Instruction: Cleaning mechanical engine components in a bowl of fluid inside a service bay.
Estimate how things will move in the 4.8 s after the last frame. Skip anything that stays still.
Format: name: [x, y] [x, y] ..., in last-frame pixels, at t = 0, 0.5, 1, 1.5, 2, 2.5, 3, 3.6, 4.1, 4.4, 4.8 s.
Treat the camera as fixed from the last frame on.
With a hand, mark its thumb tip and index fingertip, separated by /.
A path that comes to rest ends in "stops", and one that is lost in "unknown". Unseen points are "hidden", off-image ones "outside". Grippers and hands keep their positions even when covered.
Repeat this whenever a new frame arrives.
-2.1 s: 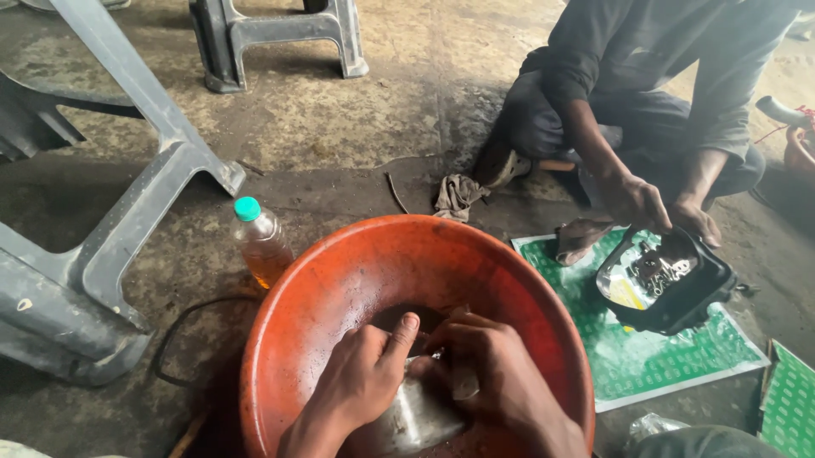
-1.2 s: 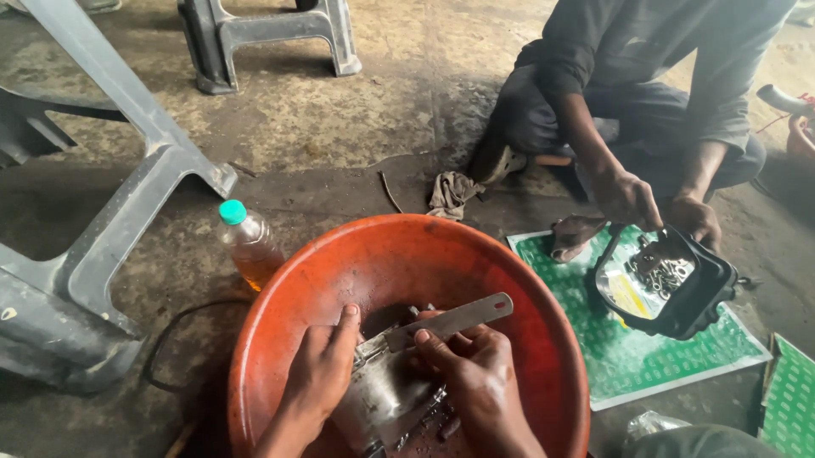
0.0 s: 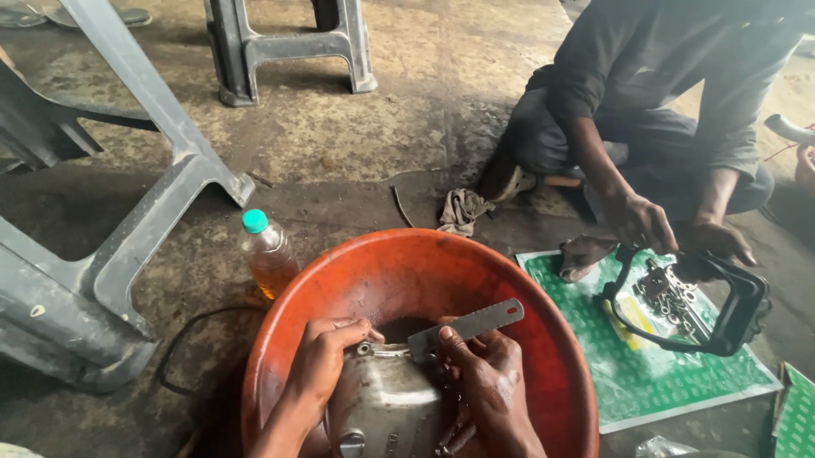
silver metal engine cover: [388, 405] [408, 420] [411, 394] [420, 398] [431, 388] [441, 383] [426, 385] [436, 381] stops
flat steel scraper blade: [466, 327] [480, 325] [497, 317] [471, 317] [464, 309] [512, 299] [446, 332] [499, 301] [487, 314] [491, 317] [532, 303]
left hand: [363, 324]/[378, 343] [392, 372]/[401, 385] [382, 382]/[394, 384] [407, 351]/[411, 357] [449, 395]/[438, 356] [450, 387]/[432, 358] [443, 391]/[433, 363] [445, 386]/[431, 359] [446, 389]/[430, 358] [441, 387]/[426, 359] [441, 385]/[430, 357]
right hand: [446, 334]/[443, 327] [458, 335]/[455, 322] [478, 320]/[471, 314] [449, 340]/[441, 337] [448, 347]/[445, 341] [482, 347]/[465, 338] [450, 372]/[444, 363] [475, 334]/[465, 320] [464, 367]/[456, 354] [456, 370]/[450, 361] [488, 324]/[474, 316]

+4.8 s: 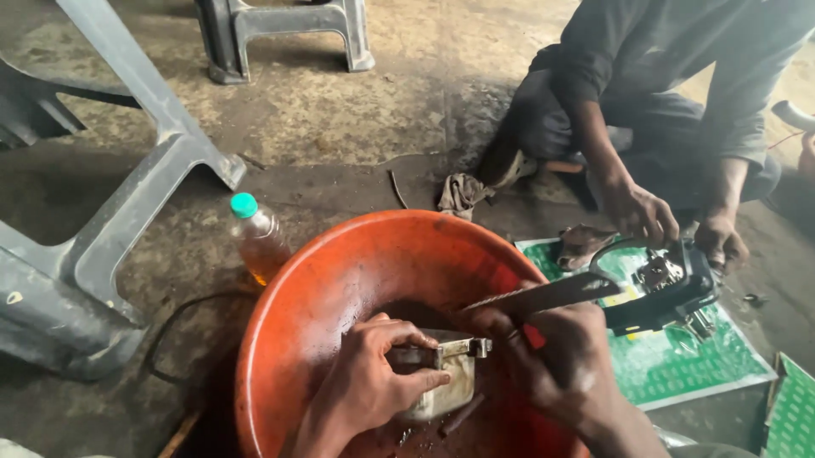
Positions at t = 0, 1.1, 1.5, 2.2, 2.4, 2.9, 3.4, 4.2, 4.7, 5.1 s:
silver metal engine cover: [437, 375] [422, 381] [435, 377] [432, 383] [424, 383] [423, 384] [434, 383] [426, 382] stops
flat steel scraper blade: [540, 296] [439, 339] [517, 291] [489, 308] [442, 339] [439, 338] [498, 311] [480, 318] [461, 326] [474, 332]
left hand: [441, 381]/[430, 351] [441, 387]/[424, 354] [445, 389]/[418, 357] [446, 389]/[411, 351] [445, 379]/[411, 360] [442, 377]/[414, 370] [449, 385]/[408, 367] [437, 386]/[402, 355] [431, 376]/[401, 359] [431, 383]/[392, 360]
right hand: [493, 319]/[478, 310] [467, 366]/[442, 356] [487, 356]/[471, 342] [472, 366]/[453, 351] [444, 381]/[441, 374] [456, 366]/[434, 349] [469, 345]/[459, 344] [476, 378]/[444, 358] [473, 373]/[449, 360] [472, 381]/[443, 369]

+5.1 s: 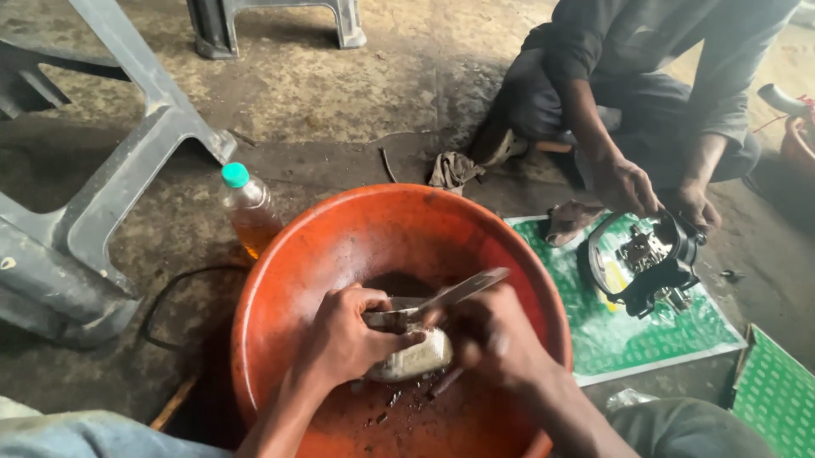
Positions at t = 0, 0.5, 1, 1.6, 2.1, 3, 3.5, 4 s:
flat steel scraper blade: [458, 293] [447, 292] [480, 266] [497, 262] [420, 308] [414, 292] [453, 281] [464, 273]
left hand: [419, 341]/[382, 323] [424, 329]/[394, 324] [414, 338]/[390, 321] [419, 339]/[388, 314] [416, 340]/[396, 330] [418, 332]/[411, 322] [438, 343]/[411, 329] [431, 342]/[403, 325]
right hand: [457, 337]/[430, 326] [455, 319]/[432, 307] [468, 325]/[428, 304] [475, 314]/[440, 295] [433, 344]/[420, 335] [419, 331]/[412, 325] [436, 303]/[422, 294] [451, 332]/[430, 314]

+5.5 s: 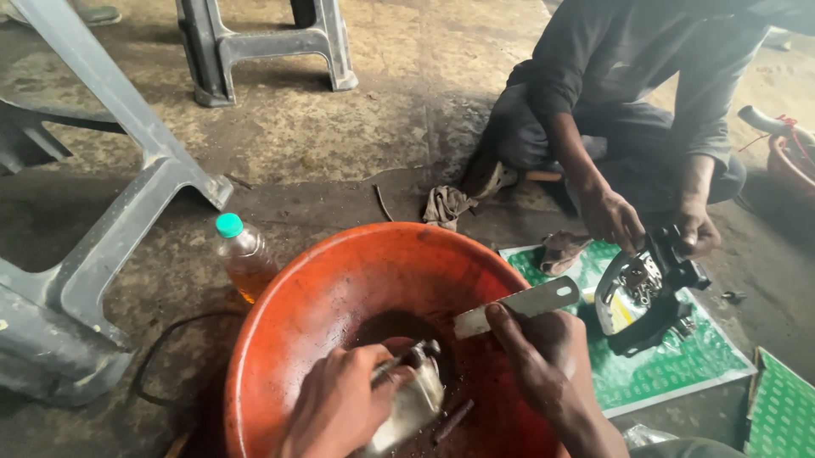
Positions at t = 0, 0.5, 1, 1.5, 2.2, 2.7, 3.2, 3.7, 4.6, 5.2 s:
flat steel scraper blade: [516, 307] [482, 300] [500, 284] [490, 288] [514, 285] [482, 304] [504, 297] [512, 285] [480, 312] [475, 316]
left hand: [403, 373]/[399, 365] [409, 370]/[413, 342] [415, 367]/[414, 345] [413, 365]/[405, 351] [412, 367]/[407, 349] [406, 373]/[406, 349] [409, 368]/[405, 345] stops
right hand: [494, 310]/[492, 317] [468, 313]/[463, 332] [483, 290]/[472, 302] [470, 310]/[460, 315] [489, 298]/[484, 308] [464, 320]/[466, 335] [483, 304]/[470, 314] [485, 299]/[479, 306] [481, 315]/[472, 308] [483, 333]/[469, 323]

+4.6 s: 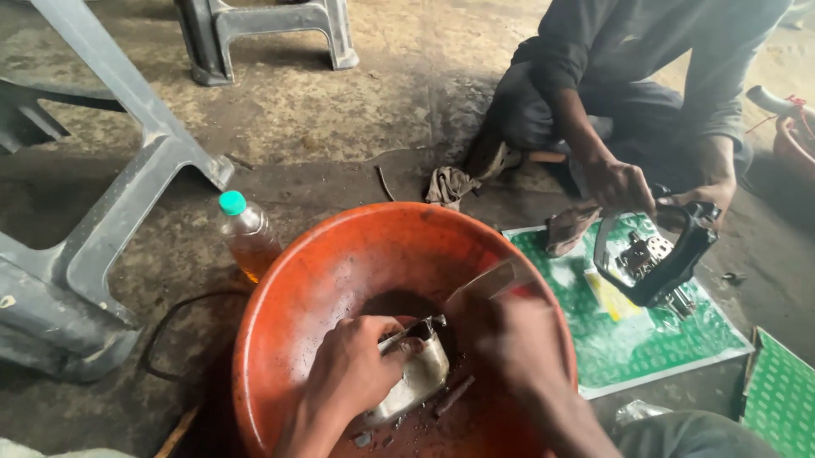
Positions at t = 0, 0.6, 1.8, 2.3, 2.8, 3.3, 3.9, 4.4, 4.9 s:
flat steel scraper blade: [486, 289] [482, 294] [467, 285] [495, 269] [485, 281] [486, 291] [494, 299] [490, 308] [498, 316]
left hand: [417, 344]/[411, 322] [414, 341]/[407, 321] [413, 344]/[413, 320] [418, 345]/[405, 331] [417, 347]/[403, 336] [413, 348]/[405, 327] [416, 349]/[406, 338] [413, 349]/[404, 332] [414, 345]/[407, 329]
right hand: [488, 292]/[478, 286] [489, 310]/[476, 300] [442, 307]/[456, 322] [467, 272]/[466, 294] [451, 307]/[462, 323] [460, 323]/[470, 326] [462, 307]/[458, 315] [458, 330]/[484, 350] [472, 339]/[480, 341]

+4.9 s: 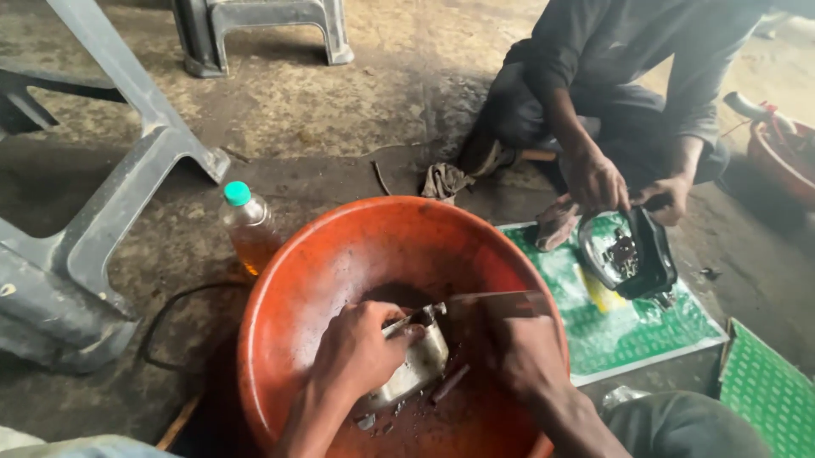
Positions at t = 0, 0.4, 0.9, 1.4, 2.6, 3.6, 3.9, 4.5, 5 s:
silver metal engine cover: [409, 360] [413, 356] [413, 358] [411, 359] [401, 362] [429, 353] [409, 348] [400, 340] [425, 346]
flat steel scraper blade: [497, 304] [501, 305] [507, 305] [525, 298] [447, 320] [479, 301] [487, 309] [476, 287] [467, 304]
left hand: [420, 331]/[411, 316] [424, 328]/[410, 315] [425, 328]/[415, 321] [424, 330]/[408, 318] [419, 342]/[410, 329] [443, 354]/[423, 339] [437, 348]/[414, 340] [463, 352]/[435, 348] [445, 331]/[420, 339]
right hand: [472, 326]/[479, 328] [488, 298]/[480, 302] [491, 301]/[484, 316] [500, 308]/[483, 314] [439, 335]/[438, 328] [470, 322]/[471, 306] [478, 323]/[476, 316] [457, 320]/[450, 290] [462, 325]/[457, 316]

